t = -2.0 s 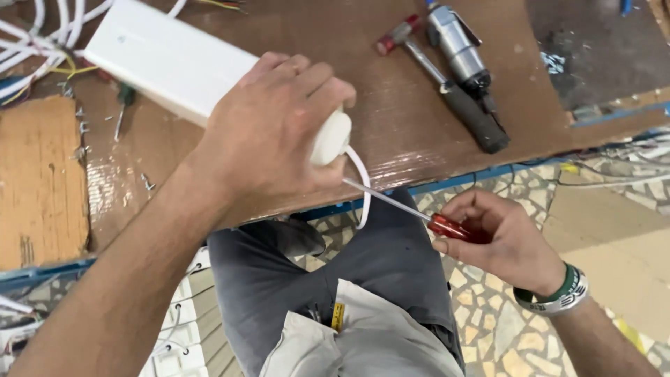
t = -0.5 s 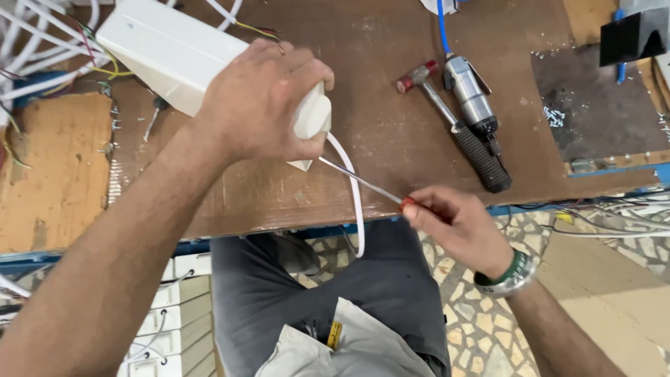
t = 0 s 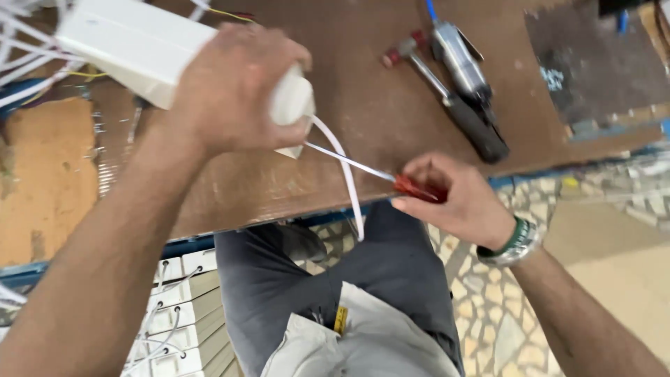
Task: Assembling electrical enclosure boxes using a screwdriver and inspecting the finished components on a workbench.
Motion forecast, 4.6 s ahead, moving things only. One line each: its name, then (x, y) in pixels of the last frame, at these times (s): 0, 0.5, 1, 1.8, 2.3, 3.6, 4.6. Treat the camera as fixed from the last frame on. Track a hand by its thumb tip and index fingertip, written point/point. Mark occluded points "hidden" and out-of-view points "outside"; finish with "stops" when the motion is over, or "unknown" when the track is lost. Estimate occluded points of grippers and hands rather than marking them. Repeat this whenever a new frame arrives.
white enclosure box with cable: (183, 63) (194, 72) (187, 71) (187, 74) (197, 82) (205, 83) (191, 76)
red-handled screwdriver: (379, 174) (387, 178) (387, 172) (384, 179) (388, 173) (416, 138) (414, 131)
left hand: (295, 115)/(297, 68) (301, 121)/(302, 73) (299, 118)/(300, 69) (298, 117)/(298, 75) (311, 109)/(294, 63) (311, 123)/(312, 82) (306, 117)/(307, 76)
right hand: (402, 209)/(407, 181) (406, 204)/(422, 178) (412, 190)/(427, 177) (404, 198)/(425, 186) (407, 206)/(429, 181) (451, 154)/(474, 150) (449, 146)/(470, 142)

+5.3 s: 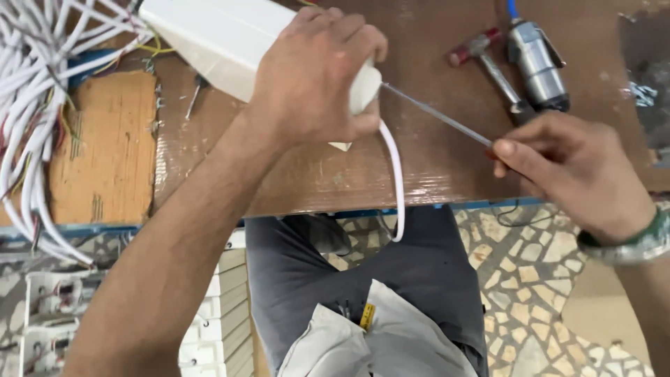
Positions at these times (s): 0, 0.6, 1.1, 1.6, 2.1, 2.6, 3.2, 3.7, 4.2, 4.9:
red-handled screwdriver: (466, 131) (464, 132) (460, 128) (456, 128) (466, 125) (464, 129) (464, 127) (463, 123) (459, 125) (463, 118)
left hand: (361, 99)/(366, 54) (358, 101)/(363, 57) (351, 106)/(357, 62) (353, 101)/(359, 58) (351, 101)/(359, 58) (345, 122)/(363, 72) (347, 119)/(363, 73) (341, 118)/(366, 63) (334, 123)/(365, 64) (336, 115)/(364, 58)
right hand: (502, 155)/(503, 152) (485, 180)/(483, 146) (489, 183)/(489, 131) (483, 172)/(495, 140) (497, 150)/(514, 128) (489, 159)/(500, 124) (490, 145)/(503, 121) (497, 150)/(508, 128) (487, 153)/(507, 136) (488, 140)/(491, 120)

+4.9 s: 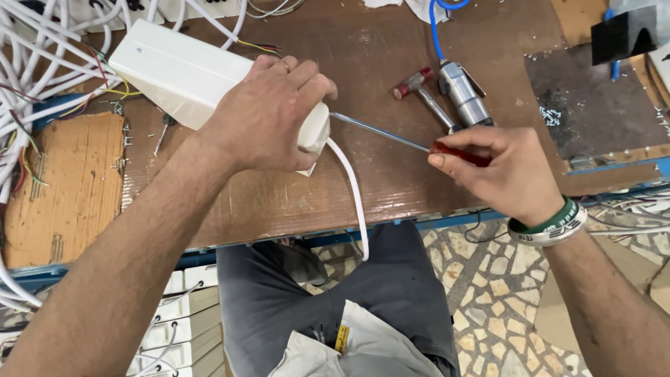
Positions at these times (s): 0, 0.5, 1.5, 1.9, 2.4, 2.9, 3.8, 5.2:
white enclosure box with cable: (218, 92) (214, 93) (213, 90) (215, 87) (219, 100) (214, 93) (249, 116) hidden
red-handled screwdriver: (414, 145) (412, 149) (404, 145) (437, 121) (394, 107) stops
left hand: (303, 147)/(324, 96) (308, 127)/(313, 86) (310, 126)/(310, 86) (303, 139)/(313, 96) (290, 73)/(306, 49) (294, 73)/(305, 57) outside/(290, 376) outside
right hand: (438, 163)/(439, 146) (435, 152)/(423, 168) (428, 151)/(432, 170) (452, 149)/(465, 140) (321, 117)/(332, 101) (319, 116)/(315, 102) (271, 165)/(288, 103) unknown

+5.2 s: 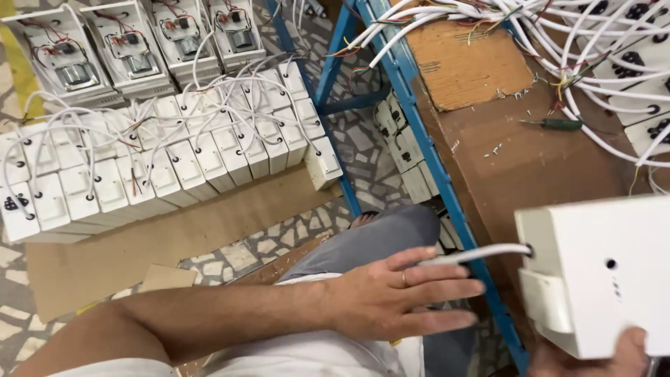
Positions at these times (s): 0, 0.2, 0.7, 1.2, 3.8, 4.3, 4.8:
white enclosure box with cable: hidden (544, 200) (269, 138) (239, 194) (299, 166) stops
left hand: (437, 314)/(466, 316) (445, 260)/(485, 289) (248, 183)/(238, 128) (246, 209)/(220, 200) (316, 239)/(306, 240) (327, 227)/(327, 236) (333, 199)/(344, 203)

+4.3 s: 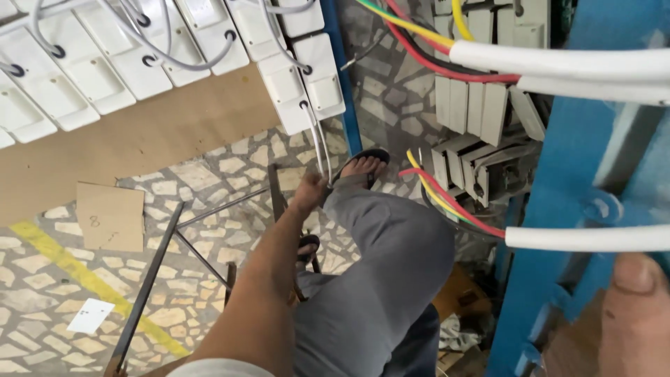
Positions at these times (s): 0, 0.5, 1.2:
left hand: (324, 176)/(324, 183) (337, 167)/(355, 174) (279, 88)/(273, 93)

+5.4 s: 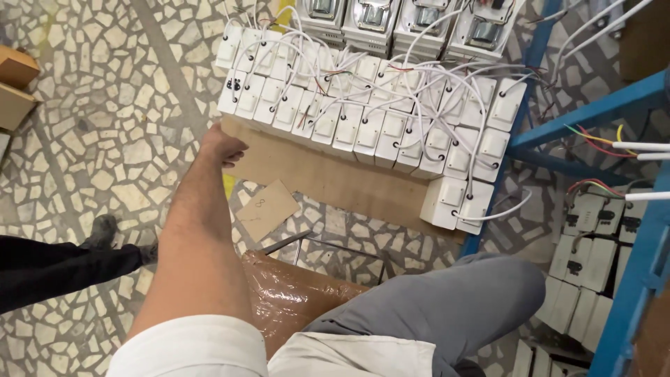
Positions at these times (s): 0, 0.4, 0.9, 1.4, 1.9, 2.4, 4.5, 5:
left hand: (239, 146)/(224, 129) (243, 145)/(221, 125) (201, 146)/(188, 154) (252, 98)/(254, 111) (256, 133)/(247, 123) (254, 146)/(250, 132) (199, 280)/(193, 280) (246, 195)/(244, 194)

